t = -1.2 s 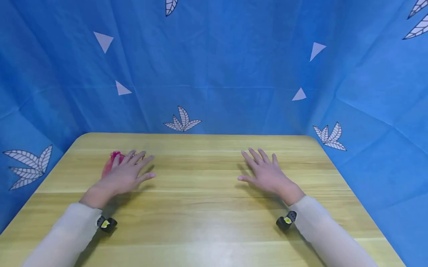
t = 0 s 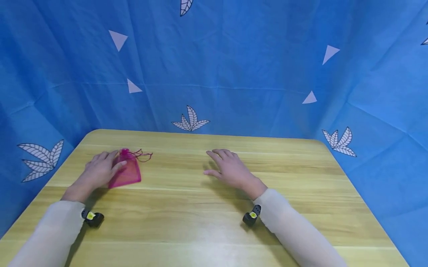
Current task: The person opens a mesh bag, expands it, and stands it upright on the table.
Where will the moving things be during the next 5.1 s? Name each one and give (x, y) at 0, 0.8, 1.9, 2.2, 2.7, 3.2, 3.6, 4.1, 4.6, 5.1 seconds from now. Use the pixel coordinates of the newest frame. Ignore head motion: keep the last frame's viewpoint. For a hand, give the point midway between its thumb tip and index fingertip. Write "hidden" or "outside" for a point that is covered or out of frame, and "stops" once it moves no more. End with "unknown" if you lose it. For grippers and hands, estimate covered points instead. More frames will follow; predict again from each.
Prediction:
pink mesh drawstring bag: (126, 170) (135, 177) (160, 188) (168, 190) (180, 190) (195, 190) (207, 189) (214, 191) stops
left hand: (125, 156) (129, 166) (156, 174) (163, 176) (174, 176) (192, 174) (201, 174) (211, 173) stops
right hand: (208, 161) (189, 166) (176, 172) (179, 174) (189, 174) (200, 172) (210, 172) (220, 172) stops

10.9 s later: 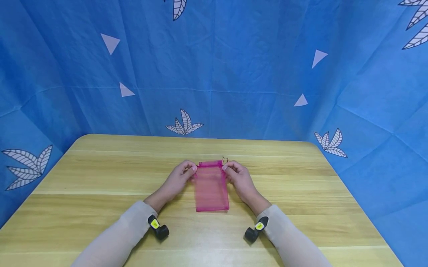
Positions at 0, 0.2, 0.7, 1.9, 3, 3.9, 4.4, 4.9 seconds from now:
pink mesh drawstring bag: (211, 188) (213, 189) (210, 191) (205, 194) (199, 193) (207, 191) stops
right hand: (224, 168) (224, 167) (223, 169) (224, 165) (220, 178) (223, 169) stops

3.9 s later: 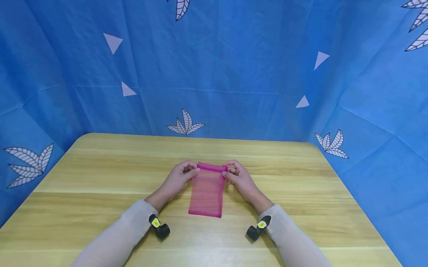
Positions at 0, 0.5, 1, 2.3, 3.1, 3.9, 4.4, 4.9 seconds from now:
pink mesh drawstring bag: (208, 191) (208, 191) (209, 190) (208, 195) (202, 192) (213, 179) (218, 176) (215, 170)
left hand: (201, 168) (201, 170) (201, 169) (202, 171) (200, 167) (206, 177) (207, 183) (205, 176)
right hand: (224, 169) (222, 170) (225, 169) (223, 169) (221, 172) (232, 162) (236, 159) (227, 164)

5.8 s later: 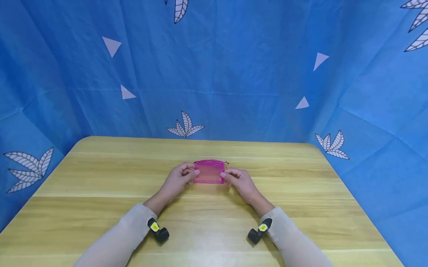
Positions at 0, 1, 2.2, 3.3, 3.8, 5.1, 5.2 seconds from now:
pink mesh drawstring bag: (209, 172) (211, 170) (208, 169) (207, 176) (207, 179) (207, 191) (207, 192)
left hand: (201, 169) (201, 172) (198, 165) (199, 163) (201, 166) (209, 172) (210, 173)
right hand: (223, 174) (225, 171) (228, 164) (227, 164) (226, 165) (217, 172) (216, 173)

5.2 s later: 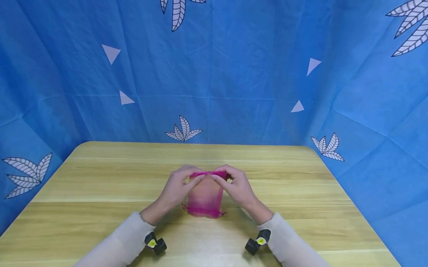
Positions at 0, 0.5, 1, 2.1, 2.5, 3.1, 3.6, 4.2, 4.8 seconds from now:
pink mesh drawstring bag: (205, 194) (207, 198) (206, 198) (205, 199) (205, 201) (206, 197) (205, 199) (205, 200) (198, 201)

